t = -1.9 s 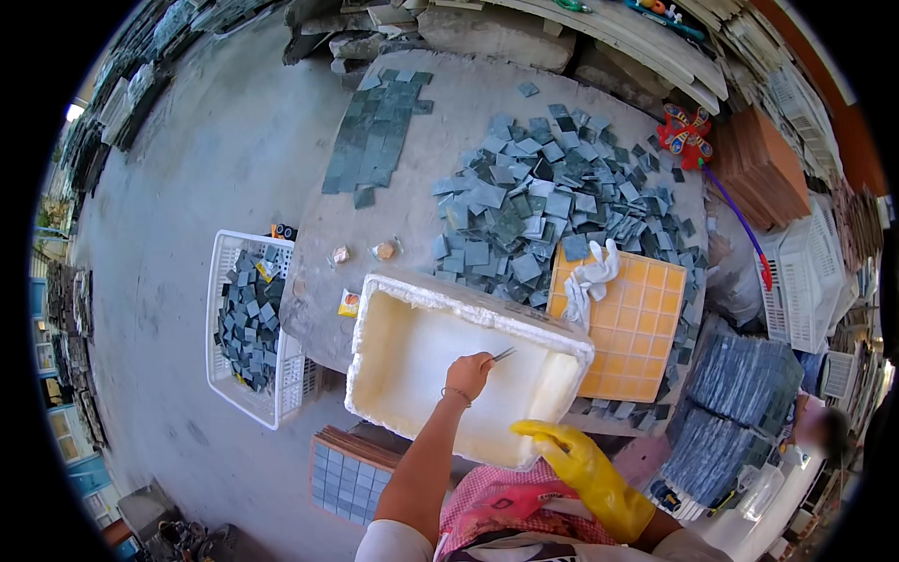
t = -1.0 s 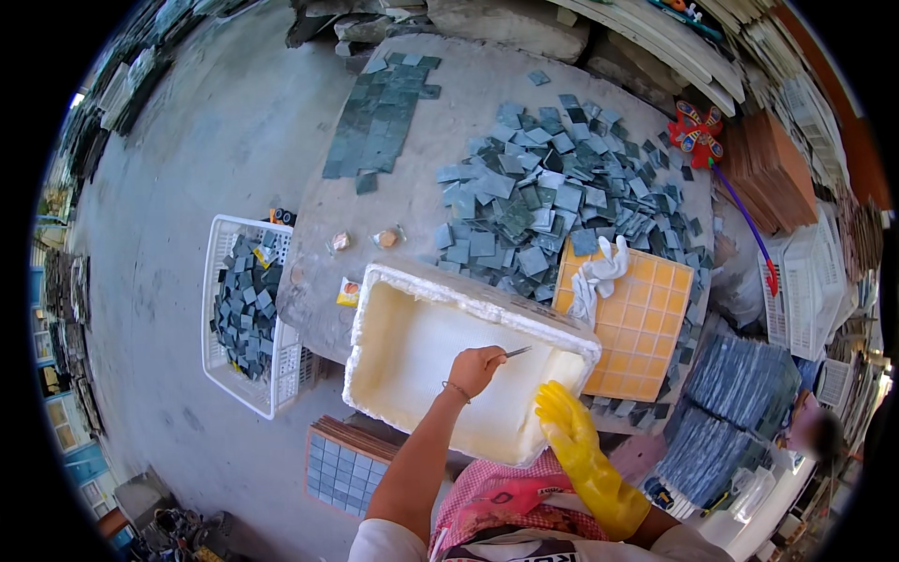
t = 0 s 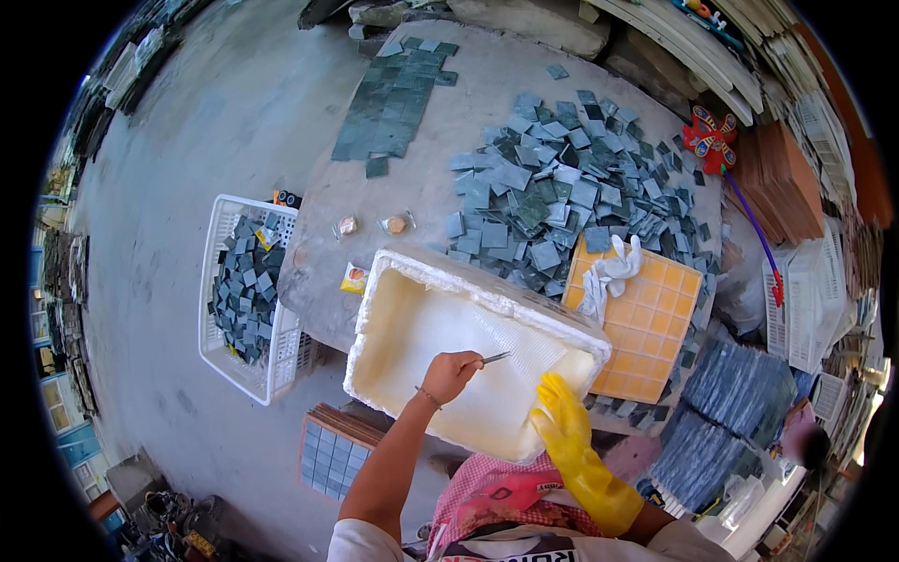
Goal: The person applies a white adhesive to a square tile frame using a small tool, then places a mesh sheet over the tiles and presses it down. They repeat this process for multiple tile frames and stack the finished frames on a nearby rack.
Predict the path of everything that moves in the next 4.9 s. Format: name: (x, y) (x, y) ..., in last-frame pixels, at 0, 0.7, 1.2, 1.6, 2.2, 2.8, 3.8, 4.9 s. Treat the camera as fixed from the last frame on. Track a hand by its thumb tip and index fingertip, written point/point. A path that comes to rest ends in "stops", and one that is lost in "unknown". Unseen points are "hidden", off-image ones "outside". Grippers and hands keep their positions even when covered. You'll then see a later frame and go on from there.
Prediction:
metal tweezers: (494, 358) (408, 390) (402, 490) (402, 526) (439, 538) (445, 543) (463, 548) (462, 544)
white mesh sheet: (517, 365) (485, 330) (424, 387) (277, 453) (285, 492) (342, 484) (346, 477) (347, 473)
left hand: (479, 363)/(480, 365) (399, 403)/(403, 403) (405, 545)/(412, 547) (404, 528)/(409, 527) (441, 540)/(446, 538) (449, 548)/(455, 546) (465, 552)/(471, 550) (464, 548)/(470, 546)
right hand: (535, 419)/(552, 381) (495, 367)/(500, 349) (425, 375)/(416, 360) (325, 471)/(326, 462) (281, 497)/(275, 483) (346, 467)/(345, 463) (347, 461)/(348, 457) (347, 459)/(349, 457)

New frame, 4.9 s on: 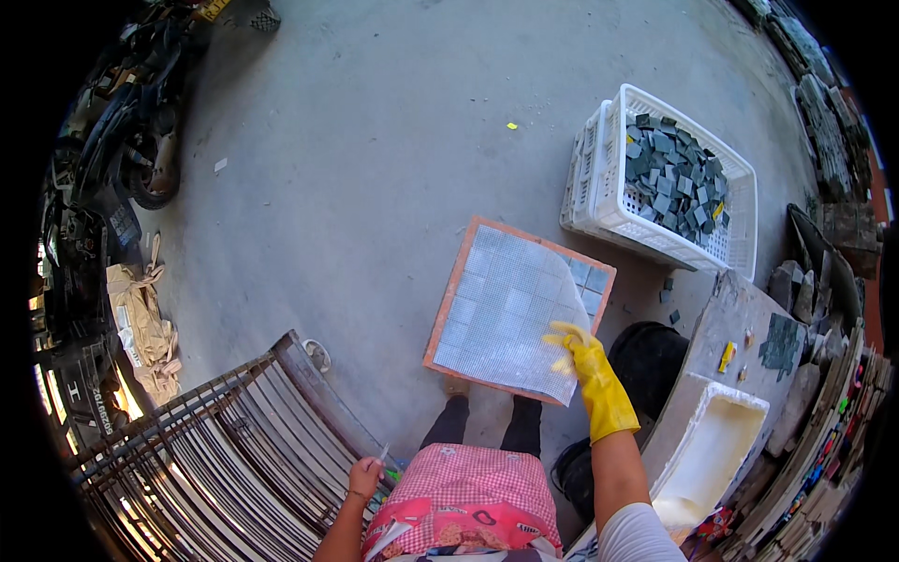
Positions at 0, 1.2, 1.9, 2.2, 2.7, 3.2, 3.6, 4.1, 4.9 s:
metal tweezers: (382, 455) (385, 439) (531, 394) (529, 391) (530, 385) (531, 384) (531, 384) (531, 384) hidden
white mesh sheet: (515, 315) (537, 310) (522, 313) stops
left hand: (378, 461)/(383, 467) (384, 445)/(387, 452) (522, 398)/(516, 398) (522, 392)/(514, 392) (523, 385)/(516, 385) (519, 381)/(515, 380) (517, 379)/(516, 379) (516, 380)/(516, 381) (509, 410)/(506, 408)
right hand: (570, 335)/(559, 329) (529, 303)/(539, 278) (633, 358)/(633, 342) (630, 359)/(629, 343) unknown

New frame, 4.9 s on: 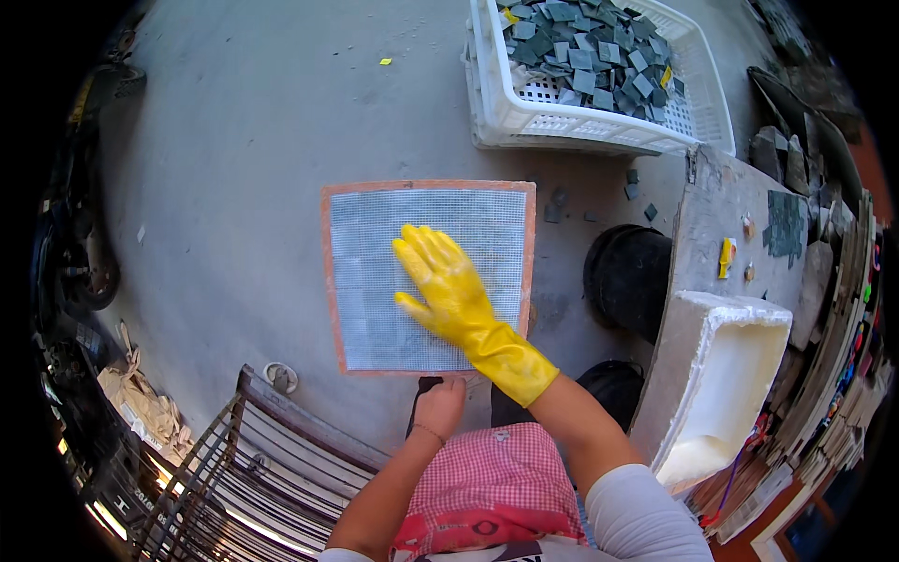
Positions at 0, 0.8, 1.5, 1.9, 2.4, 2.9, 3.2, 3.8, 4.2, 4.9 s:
metal tweezers: hidden (411, 430) (383, 456) (381, 460) (371, 457) (371, 460) (376, 458) (369, 465) (369, 451) (366, 443)
left hand: (462, 393)/(458, 390) (404, 442)/(401, 439) (377, 462)/(377, 459) (379, 467)/(382, 468) (368, 464)/(370, 464) (366, 465)/(366, 467) (374, 463)/(373, 461) (368, 466)/(369, 466) (370, 459)/(372, 457) (385, 442)/(396, 446)
right hand: (412, 288)/(409, 246) (323, 242)/(334, 198) (373, 432)/(340, 415) (406, 325)/(395, 289) (423, 263)/(422, 226) (461, 348)/(452, 311) (350, 387)/(342, 352) (524, 302)/(547, 277) (412, 303)/(412, 267) (394, 331)/(398, 296)

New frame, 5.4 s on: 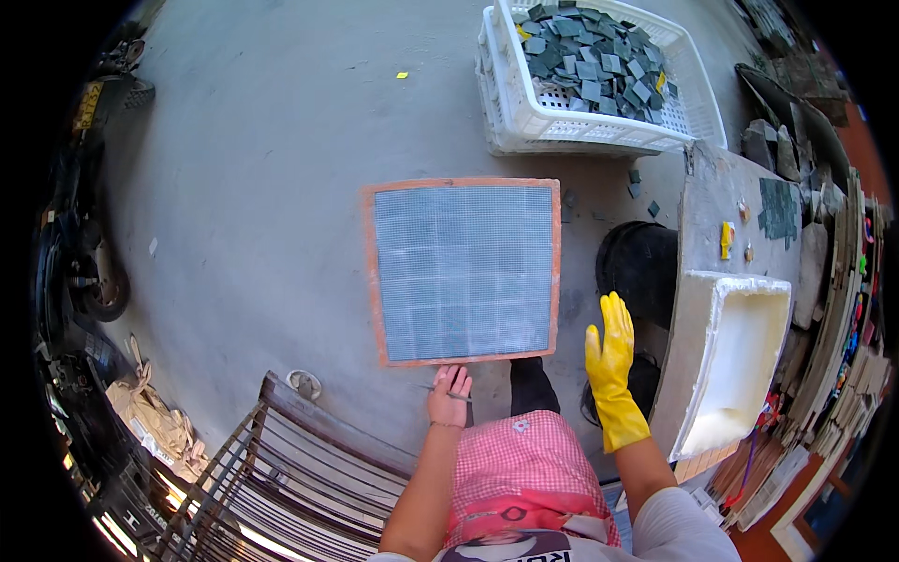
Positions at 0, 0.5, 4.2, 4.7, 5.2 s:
orange tray of gray tiles: (464, 273) (466, 269) hidden outside hidden
white mesh sheet: (464, 273) (466, 269) hidden outside hidden
left hand: (442, 376)/(445, 367) (447, 365)/(455, 362) outside outside outside
right hand: (598, 327)/(609, 302) (620, 327)/(629, 304) unknown

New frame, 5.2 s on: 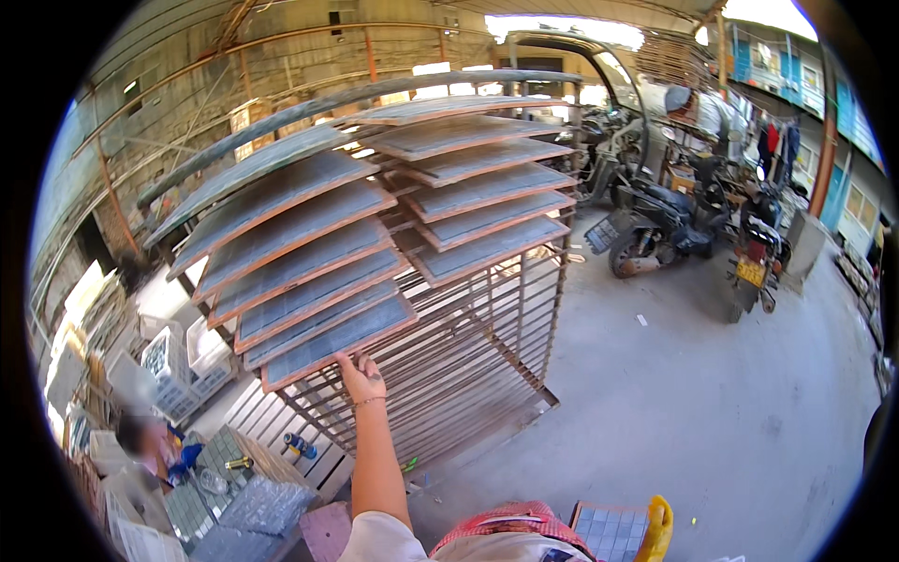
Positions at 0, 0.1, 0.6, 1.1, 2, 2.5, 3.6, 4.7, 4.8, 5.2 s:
metal tweezers: hidden hidden hidden (642, 507) outside outside outside outside outside outside
left hand: (335, 352)/(347, 345) (358, 339)/(362, 338) (366, 330)/(382, 330) (641, 507)/(635, 510) outside outside outside outside outside outside

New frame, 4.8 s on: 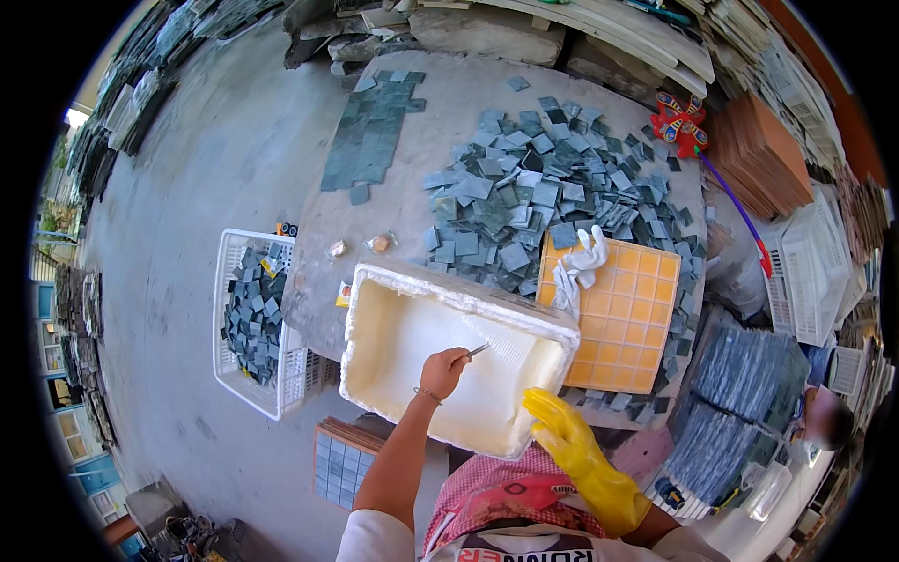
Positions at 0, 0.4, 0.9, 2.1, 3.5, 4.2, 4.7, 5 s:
metal tweezers: (478, 350) (466, 349) (481, 339) (395, 530) (461, 554) (477, 552) stops
white mesh sheet: (487, 365) (472, 372) (485, 367) (445, 352) (351, 506) (353, 493) stops
left hand: (466, 359)/(468, 358) (459, 357)/(459, 356) (471, 345)/(471, 347) (393, 531)/(398, 531) (462, 556)/(466, 553) (479, 553)/(483, 550) stops
right hand: (537, 432)/(538, 400) (499, 423)/(507, 389) (525, 425)/(520, 400) (451, 347)/(442, 331) (334, 483)/(338, 481) (337, 473)/(341, 468) stops

